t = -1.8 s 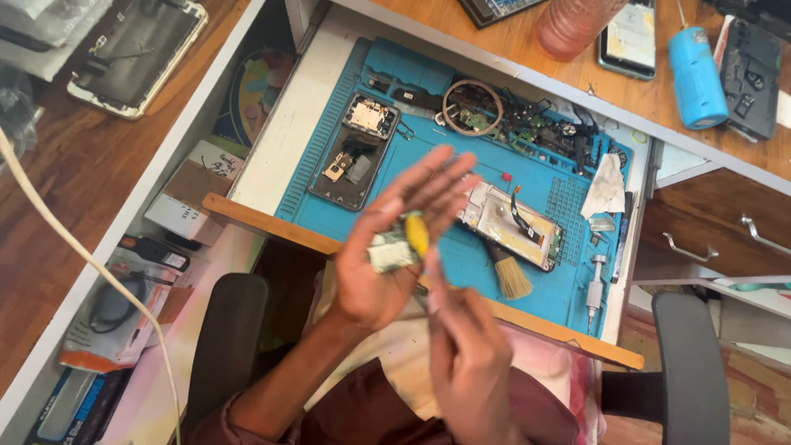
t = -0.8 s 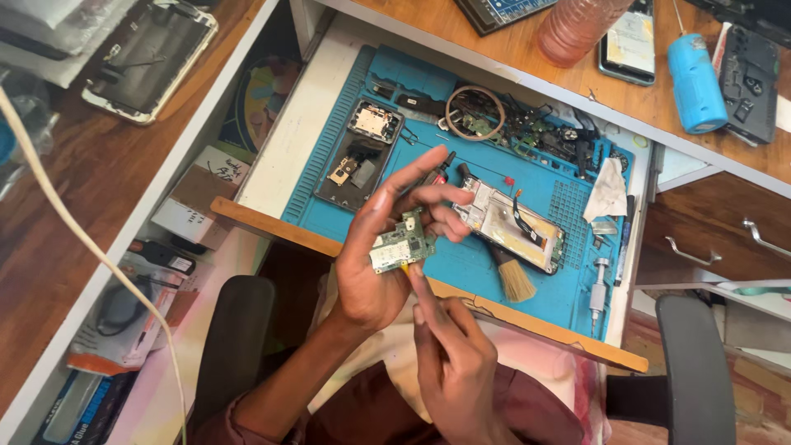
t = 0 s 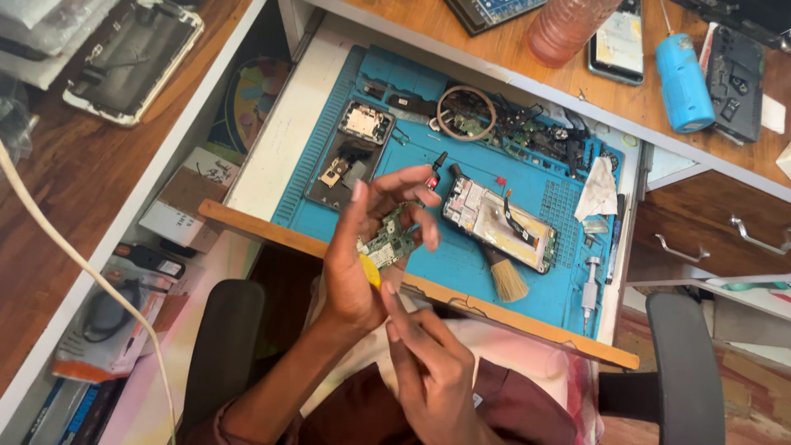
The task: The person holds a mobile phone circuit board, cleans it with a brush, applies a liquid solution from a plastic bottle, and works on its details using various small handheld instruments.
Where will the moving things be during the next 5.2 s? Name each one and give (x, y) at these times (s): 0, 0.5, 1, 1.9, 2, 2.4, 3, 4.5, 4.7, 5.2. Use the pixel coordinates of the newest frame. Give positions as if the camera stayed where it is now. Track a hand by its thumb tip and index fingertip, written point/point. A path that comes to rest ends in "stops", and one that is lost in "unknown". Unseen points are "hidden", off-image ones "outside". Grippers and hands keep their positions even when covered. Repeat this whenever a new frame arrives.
yellow toothbrush: (373, 274) (374, 251) (394, 246) (371, 270) (389, 257) (382, 264) (384, 246) (377, 257) (398, 236) (381, 256)
left hand: (353, 182)/(424, 172) (333, 185)/(426, 192) (334, 185)/(425, 189) (317, 180)/(416, 183) (320, 176)/(420, 188) (321, 180)/(427, 192) (334, 167)/(415, 168) (346, 170)/(422, 180) (351, 179)/(420, 185) (359, 183)/(420, 200)
right hand: (397, 327)/(390, 288) (399, 319)/(387, 277) (413, 327)/(404, 316) (410, 320)/(399, 275) (415, 312)/(409, 267) (418, 318)/(408, 272) (417, 300)/(403, 256) (414, 316)/(403, 279) (426, 304)/(413, 276) (422, 311)/(411, 281)

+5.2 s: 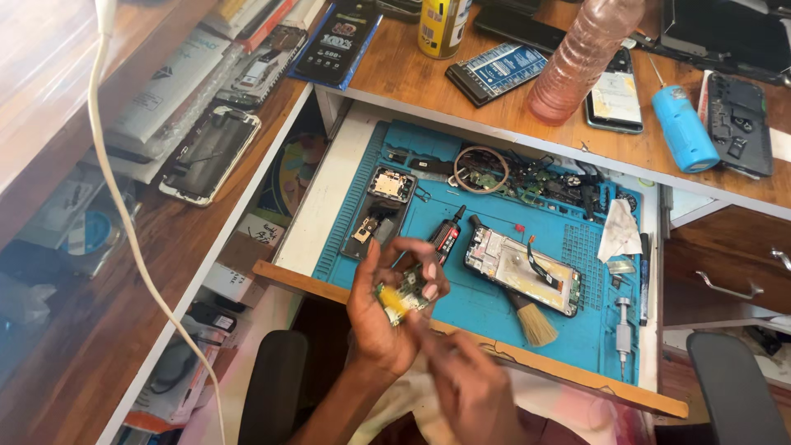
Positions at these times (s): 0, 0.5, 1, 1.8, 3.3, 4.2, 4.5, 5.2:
green phone circuit board: (404, 297) (410, 303) (410, 304) (399, 303) (415, 313) (407, 310) (416, 313) (400, 299)
yellow toothbrush: (397, 304) (393, 323) (411, 307) (446, 310) (428, 331) (413, 326) (408, 318) (422, 313)
left hand: (369, 243)/(420, 253) (373, 249)/(427, 264) (372, 250)/(444, 272) (336, 250)/(429, 265) (360, 244)/(470, 265) (349, 243)/(451, 255) (359, 248)/(455, 267) (343, 245)/(419, 251)
right hand: (438, 354)/(424, 325) (429, 373)/(411, 339) (440, 370)/(422, 335) (454, 359)/(450, 315) (493, 353)/(439, 322) (471, 362)/(427, 324) (456, 366)/(425, 326) (470, 361)/(443, 315)

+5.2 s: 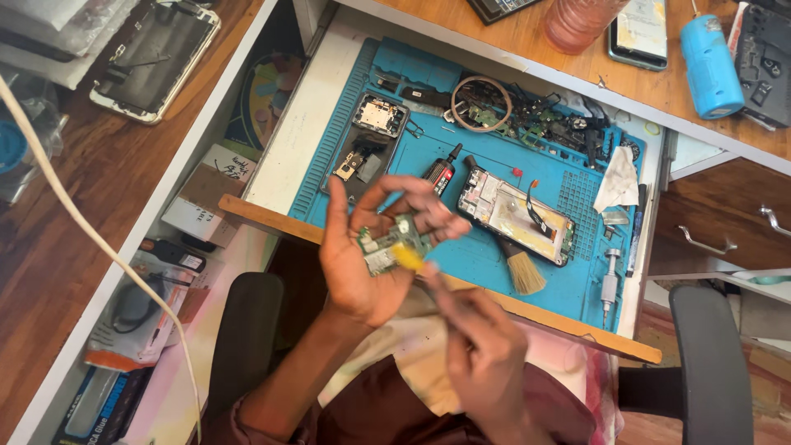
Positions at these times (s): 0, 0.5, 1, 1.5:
green phone circuit board: (392, 245) (388, 240) (419, 273) (374, 229)
yellow toothbrush: (413, 261) (427, 243) (440, 244) (459, 250)
left hand: (325, 179)/(418, 190) (336, 176)/(406, 172) (422, 209)/(470, 208) (355, 176)/(373, 155)
right hand: (461, 313)/(437, 265) (462, 307)/(444, 261) (462, 304)/(452, 262) (486, 292)/(479, 257)

